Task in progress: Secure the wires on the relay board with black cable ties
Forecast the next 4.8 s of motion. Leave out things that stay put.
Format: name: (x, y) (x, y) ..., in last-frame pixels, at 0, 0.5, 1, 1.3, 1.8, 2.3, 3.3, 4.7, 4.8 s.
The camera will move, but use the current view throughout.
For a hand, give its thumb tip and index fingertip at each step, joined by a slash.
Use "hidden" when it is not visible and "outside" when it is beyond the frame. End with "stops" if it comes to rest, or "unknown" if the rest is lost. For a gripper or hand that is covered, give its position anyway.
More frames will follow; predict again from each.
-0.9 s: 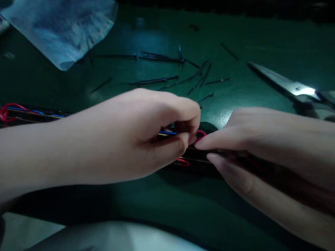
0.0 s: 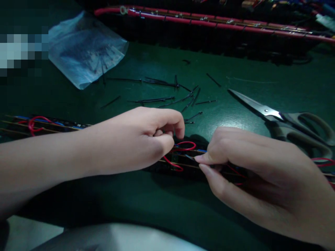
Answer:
black cable tie: (191, 158) (189, 157) (187, 156) (190, 149) (191, 147) (193, 149) (196, 146) (193, 145) (192, 145)
left hand: (168, 139)/(179, 145) (172, 137)/(173, 149) (174, 134)/(166, 146) (184, 140)/(179, 146) (180, 140)/(185, 149) (181, 140)/(187, 151) (177, 138)/(185, 146) stops
right hand: (206, 162)/(205, 173) (205, 163)/(204, 175) (203, 159)/(200, 169) (202, 150)/(193, 157) (201, 149)/(194, 156) (198, 148)/(194, 155) (198, 148)/(198, 150) (200, 145)/(196, 149) (201, 145)/(196, 149)

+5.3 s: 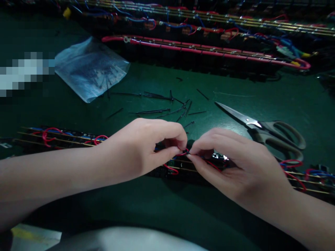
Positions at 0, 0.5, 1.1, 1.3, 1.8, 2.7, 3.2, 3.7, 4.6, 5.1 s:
left hand: (173, 144)/(178, 151) (177, 148)/(182, 152) (180, 150)/(178, 154) (179, 150)/(182, 156) (178, 147)/(181, 153) (177, 147)/(181, 154) (177, 148)/(182, 158) (176, 147)/(181, 157) (175, 151)/(181, 160) (175, 152)/(181, 159)
right hand: (195, 151)/(192, 159) (193, 151)/(187, 159) (199, 153)/(197, 160) (197, 154)/(193, 161) (198, 152)/(197, 159) (192, 159)/(188, 165) (193, 162)/(189, 169) stops

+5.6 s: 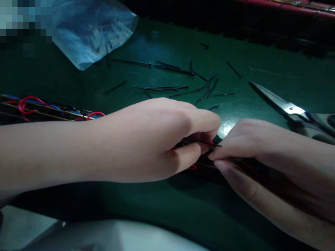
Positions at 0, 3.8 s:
left hand: (198, 144)/(202, 151) (190, 147)/(203, 153)

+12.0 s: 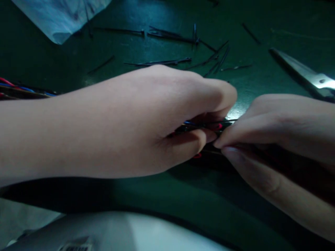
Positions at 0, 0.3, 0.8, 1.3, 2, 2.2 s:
black cable tie: (221, 122) (220, 122) (215, 124) (214, 126) (222, 129) (219, 130)
left hand: (195, 127)/(206, 137) (192, 125)/(205, 137) (203, 132)/(206, 135) stops
right hand: (229, 144)/(224, 154) (230, 149)/(222, 156) (233, 146)/(222, 158) (232, 145)/(221, 157) (238, 131)/(237, 133) (238, 129)/(232, 136)

